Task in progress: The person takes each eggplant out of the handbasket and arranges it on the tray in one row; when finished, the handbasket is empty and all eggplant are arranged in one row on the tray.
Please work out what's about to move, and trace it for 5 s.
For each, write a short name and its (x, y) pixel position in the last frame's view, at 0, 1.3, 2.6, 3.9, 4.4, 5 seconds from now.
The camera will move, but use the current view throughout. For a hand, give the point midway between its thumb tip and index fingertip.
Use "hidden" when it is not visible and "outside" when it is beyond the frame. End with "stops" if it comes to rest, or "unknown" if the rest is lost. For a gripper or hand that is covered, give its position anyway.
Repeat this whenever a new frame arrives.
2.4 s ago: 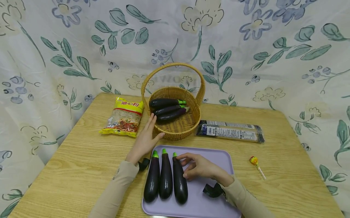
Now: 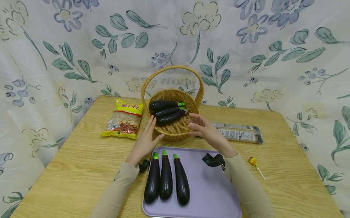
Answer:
right hand: (186, 119) (180, 105) unknown

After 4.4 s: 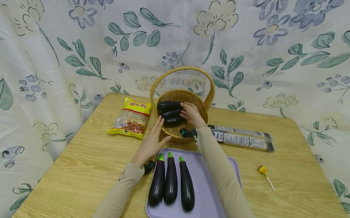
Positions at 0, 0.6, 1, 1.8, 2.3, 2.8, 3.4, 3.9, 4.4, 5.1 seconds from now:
dark eggplant with green stem: (171, 106) (171, 106) (170, 105) (168, 103) (166, 102) (166, 102) (173, 102) (183, 102) (185, 120) (192, 132)
right hand: (180, 103) (178, 101) (176, 100) (171, 96) (165, 96) (163, 96) (176, 93) (184, 95) (186, 111) (192, 123)

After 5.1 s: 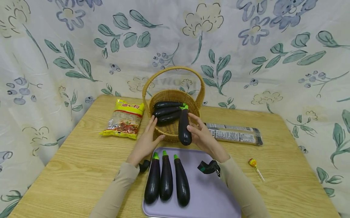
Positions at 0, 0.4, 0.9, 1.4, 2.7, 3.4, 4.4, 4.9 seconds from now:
dark eggplant with green stem: (184, 127) (188, 133) (193, 144) (199, 156) (197, 166) (195, 174) (191, 181) (192, 181)
right hand: (184, 119) (189, 125) (193, 135) (197, 148) (193, 159) (190, 165) (188, 173) (188, 172)

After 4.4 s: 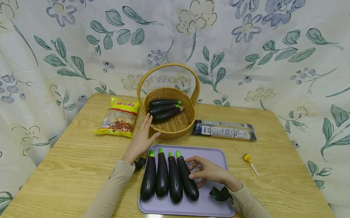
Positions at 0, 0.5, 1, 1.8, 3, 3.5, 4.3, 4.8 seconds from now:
right hand: (183, 169) (184, 169) (185, 170) (189, 162) (186, 124) (178, 110) (170, 104) (169, 106)

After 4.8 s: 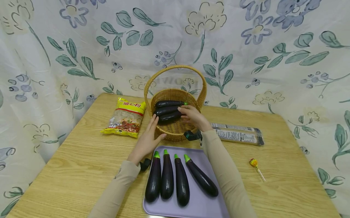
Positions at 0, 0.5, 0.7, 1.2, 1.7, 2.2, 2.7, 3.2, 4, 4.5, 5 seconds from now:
dark eggplant with purple neck: (171, 116) (171, 116) (171, 116) (171, 116) (170, 116) (170, 115) (170, 114) (169, 113) (175, 107) (176, 108) (175, 111)
right hand: (176, 107) (174, 109) (174, 109) (173, 109) (175, 107) (172, 107) (171, 106) (170, 102) (178, 95) stops

